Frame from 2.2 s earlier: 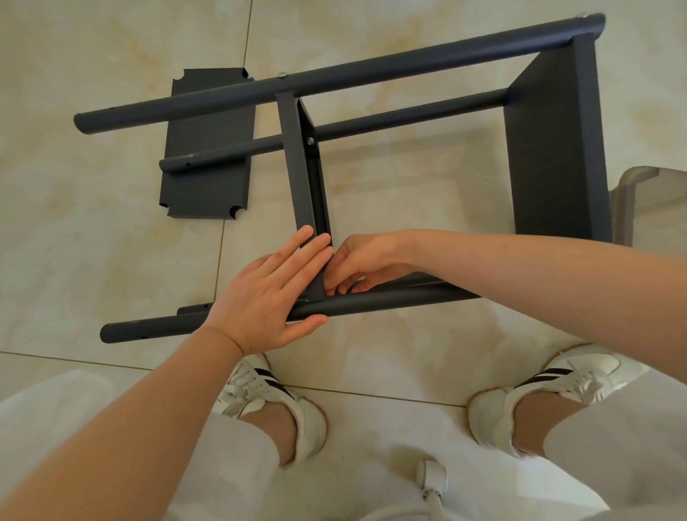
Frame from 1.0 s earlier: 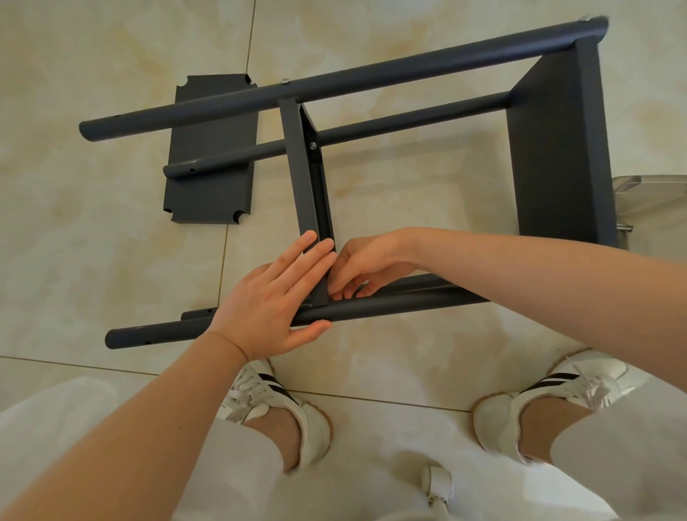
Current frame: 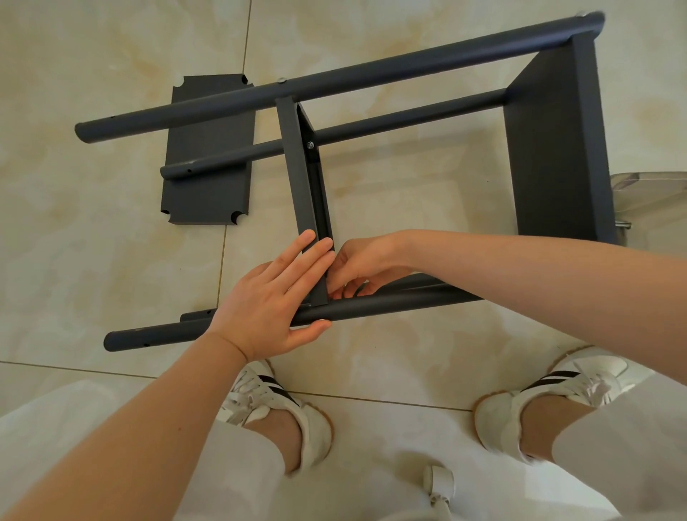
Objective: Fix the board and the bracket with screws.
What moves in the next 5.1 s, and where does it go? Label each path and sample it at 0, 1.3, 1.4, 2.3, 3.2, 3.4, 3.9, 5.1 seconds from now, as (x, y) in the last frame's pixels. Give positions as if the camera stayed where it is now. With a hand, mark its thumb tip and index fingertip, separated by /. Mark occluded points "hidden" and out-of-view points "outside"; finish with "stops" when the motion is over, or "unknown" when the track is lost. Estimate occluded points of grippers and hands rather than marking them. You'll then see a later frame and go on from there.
left hand: (332, 316)/(329, 246) (333, 316)/(329, 247) (332, 315)/(329, 246) (333, 315)/(329, 246) (331, 314)/(328, 246) (332, 313)/(328, 244) (334, 312)/(330, 243) (266, 311)/(276, 321)
right hand: (324, 294)/(326, 301) (326, 290)/(321, 298) (327, 293)/(317, 298) (329, 292)/(325, 294) (324, 290)/(322, 299) (322, 291)/(319, 300) (328, 288)/(329, 296) (368, 304)/(351, 303)

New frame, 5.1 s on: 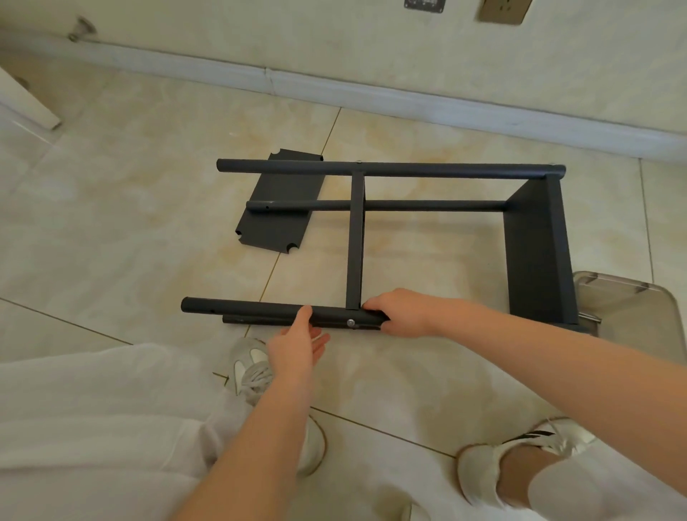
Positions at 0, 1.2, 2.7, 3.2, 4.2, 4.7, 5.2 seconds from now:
black metal shelf rack: (367, 245) (355, 218) (411, 161) (424, 156) (461, 153) (493, 176) (493, 176)
left hand: (309, 310)/(312, 322) (290, 225)/(272, 222) (353, 120)/(337, 96) (344, 99)/(334, 64) (394, 100)/(383, 69) (353, 121)/(356, 125) (221, 174)/(228, 179)
right hand: (387, 322)/(372, 321) (382, 277)/(361, 254) (644, 75)/(657, 46) (640, 108)/(676, 44) outside (607, 215)/(626, 235) (362, 248)/(368, 244)

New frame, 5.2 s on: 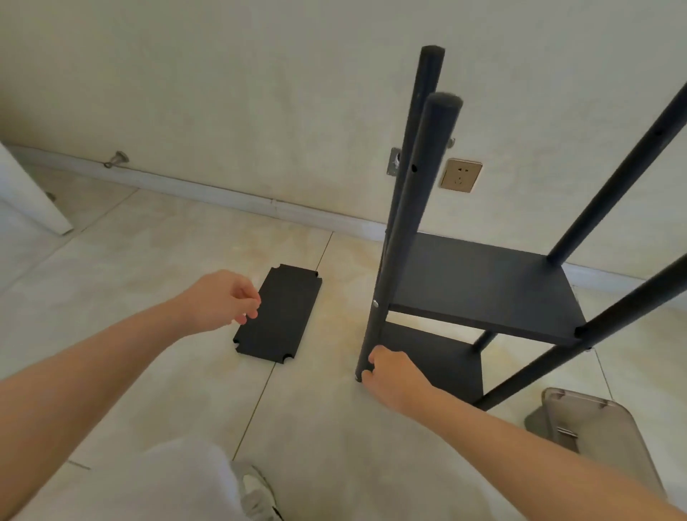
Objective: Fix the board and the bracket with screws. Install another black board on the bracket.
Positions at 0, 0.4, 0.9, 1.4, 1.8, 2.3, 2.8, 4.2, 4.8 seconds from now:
black board with notched corners: (279, 313) (279, 313) (278, 312) (274, 319) (269, 318) (258, 269) (273, 195) (571, 71) (543, 98)
left hand: (253, 304)/(258, 308) (227, 340)/(232, 340) (246, 340)/(236, 335) (249, 339)/(237, 339) (245, 323)/(241, 334) (227, 295)/(229, 298) (142, 149)/(175, 180) outside/(466, 10) (459, 28)/(452, 46)
right hand: (368, 369)/(371, 364) (311, 359)/(315, 361) (292, 353)/(296, 358) (286, 354)/(289, 359) (284, 328)/(287, 335) (291, 281)/(289, 285) (395, 186)/(377, 151) outside outside

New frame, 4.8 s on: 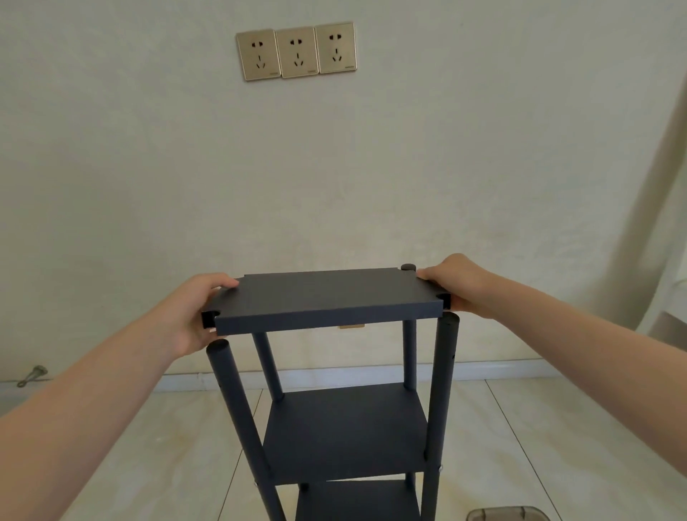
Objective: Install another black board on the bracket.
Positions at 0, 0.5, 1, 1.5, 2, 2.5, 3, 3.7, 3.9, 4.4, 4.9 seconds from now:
black board with notched corners: (327, 295) (334, 304) (335, 298) (337, 303) (336, 303) (337, 314) (337, 327) stops
left hand: (241, 288)/(241, 296) (248, 291)/(250, 300) (237, 284)/(243, 299) (252, 303)/(258, 315) (252, 304)/(254, 314) (255, 311)/(258, 324) (255, 323)/(261, 330) (257, 336)/(264, 338) (255, 331)/(259, 339) (257, 333)/(262, 337) (215, 349)/(235, 350)
right hand: (420, 280)/(430, 284) (412, 277)/(414, 295) (405, 271)/(409, 289) (404, 267)/(411, 286) (403, 271)/(412, 290) (406, 280)/(415, 305) (410, 302)/(406, 319) (415, 310)/(411, 322) (416, 309)/(412, 318) (416, 313)/(412, 325) (418, 315)/(415, 326)

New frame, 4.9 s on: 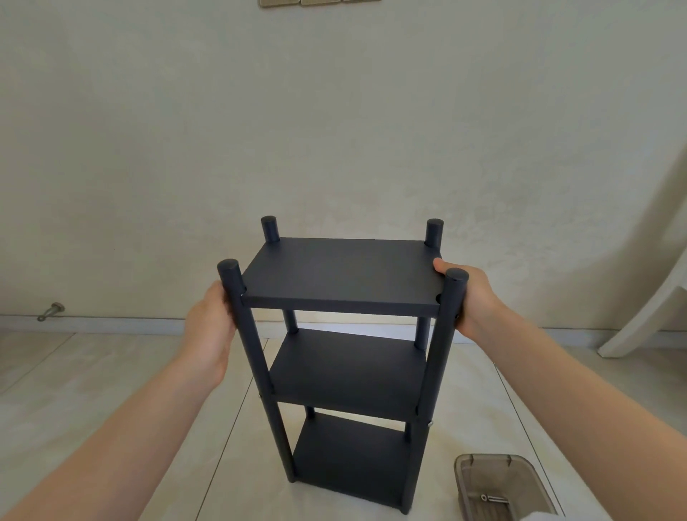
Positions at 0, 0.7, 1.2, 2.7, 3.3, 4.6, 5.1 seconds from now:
black metal shelf rack: (349, 372) (349, 377) (348, 376) (344, 371) (336, 390) (344, 366) (345, 372)
black board with notched corners: (346, 273) (340, 280) (340, 278) (344, 276) (331, 293) (339, 270) (339, 265)
left hand: (225, 284)/(245, 286) (317, 284)/(313, 278) (317, 285)/(310, 276) (216, 288)/(236, 292) (243, 293)/(255, 298) (290, 290)/(300, 298) (311, 298)/(325, 295)
right hand: (430, 265)/(426, 274) (424, 284)/(423, 289) (426, 282)/(421, 286) (435, 286)/(418, 286) (426, 276)/(420, 283) (325, 304)/(354, 278) (318, 320)/(339, 276)

